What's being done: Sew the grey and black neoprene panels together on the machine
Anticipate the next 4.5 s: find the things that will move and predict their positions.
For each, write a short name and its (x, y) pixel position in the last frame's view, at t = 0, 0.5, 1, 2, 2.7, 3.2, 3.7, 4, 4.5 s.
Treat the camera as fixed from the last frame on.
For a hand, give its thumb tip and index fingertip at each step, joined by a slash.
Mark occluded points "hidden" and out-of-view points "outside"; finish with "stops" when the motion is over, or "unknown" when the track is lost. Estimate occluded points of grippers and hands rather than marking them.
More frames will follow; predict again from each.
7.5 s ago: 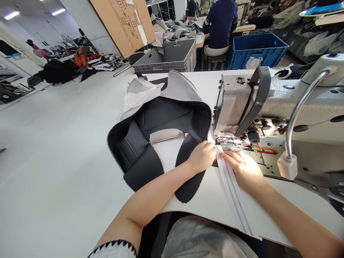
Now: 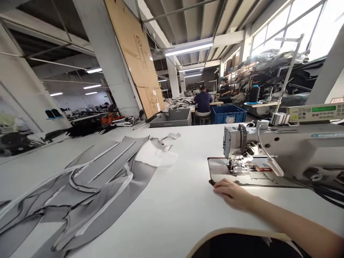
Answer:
grey neoprene panel with white tapes: (89, 186) (89, 186) (89, 186) hidden (126, 189) (135, 187) (143, 186) (150, 179) (123, 200)
black neoprene panel with grey end: hidden hidden (166, 167) (191, 172) (197, 170) (188, 200) (200, 213) (198, 214) (194, 199)
right hand: (221, 192)/(211, 193) (223, 196)/(216, 195) (220, 200)/(215, 197) (201, 202)/(195, 198) (217, 190)/(200, 184) outside (204, 195)/(197, 182) (202, 169)/(201, 161) (207, 182)/(201, 172)

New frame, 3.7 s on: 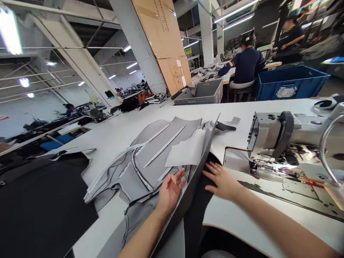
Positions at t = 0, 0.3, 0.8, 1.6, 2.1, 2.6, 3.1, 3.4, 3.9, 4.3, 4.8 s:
grey neoprene panel with white tapes: (156, 161) (159, 158) (143, 167) (158, 160) (161, 166) (166, 174) (162, 167) (166, 164) (165, 170) (168, 171) (171, 173)
black neoprene panel with grey end: (199, 201) (200, 197) (197, 186) (224, 186) (227, 175) (227, 223) (232, 217) (232, 214) (230, 229) (237, 233) (242, 237)
left hand: (172, 173)/(173, 185) (206, 195)/(204, 171) (163, 164)/(170, 162) (187, 158)/(184, 150) unknown
right hand: (207, 186)/(204, 171) (215, 158)/(217, 149) (215, 174)/(211, 162) (216, 169)/(217, 158) (211, 189)/(206, 172) (219, 197)/(214, 187) (214, 210)/(210, 205) (245, 218)/(225, 194) (219, 248)/(214, 231) (236, 213)/(233, 199) (246, 217)/(239, 203)

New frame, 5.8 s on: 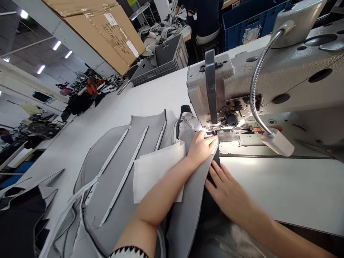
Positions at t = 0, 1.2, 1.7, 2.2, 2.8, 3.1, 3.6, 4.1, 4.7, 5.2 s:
grey neoprene panel with white tapes: (134, 179) (128, 173) (124, 175) (125, 178) (136, 173) (139, 173) (136, 174) (135, 175) stops
black neoprene panel with grey end: (210, 208) hidden hidden hidden (208, 198) (212, 196) (212, 195) (211, 202) stops
left hand: (215, 140)/(216, 137) (212, 141)/(214, 142) (212, 146)/(214, 140) (203, 170)/(208, 144) (205, 164)/(212, 140) (211, 158)/(216, 144) (208, 137)/(204, 131) (206, 135)/(208, 135) stops

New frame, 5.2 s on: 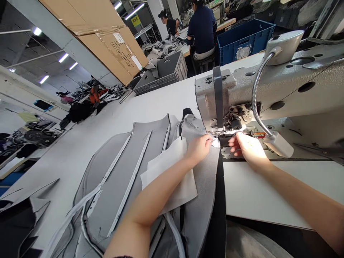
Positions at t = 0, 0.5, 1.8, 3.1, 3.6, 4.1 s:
grey neoprene panel with white tapes: (140, 183) (139, 181) (142, 176) (140, 175) (143, 180) (146, 182)
black neoprene panel with grey end: (219, 211) (219, 211) (219, 211) (219, 211) (216, 210) (221, 205)
left hand: (209, 141)/(212, 142) (208, 145)/(209, 142) (221, 155)/(223, 155) (214, 153)/(213, 146) (212, 166)/(215, 146) (222, 165)/(217, 141)
right hand: (235, 133)/(230, 142) (227, 145)/(222, 146) (230, 150)/(224, 147) (228, 157)/(219, 148) (216, 221)/(209, 210) (223, 224)/(217, 213)

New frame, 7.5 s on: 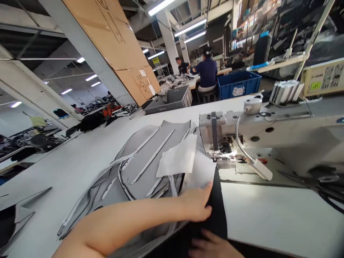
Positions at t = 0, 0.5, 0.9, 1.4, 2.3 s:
grey neoprene panel with white tapes: (145, 172) (154, 174) (159, 174) (162, 170) (165, 169)
black neoprene panel with grey end: hidden (202, 237) (204, 228) (205, 228) (201, 238)
left hand: (210, 210)/(210, 180) (215, 197)/(214, 175) (216, 189)/(216, 171) (217, 190)/(215, 169) (216, 192)/(216, 173)

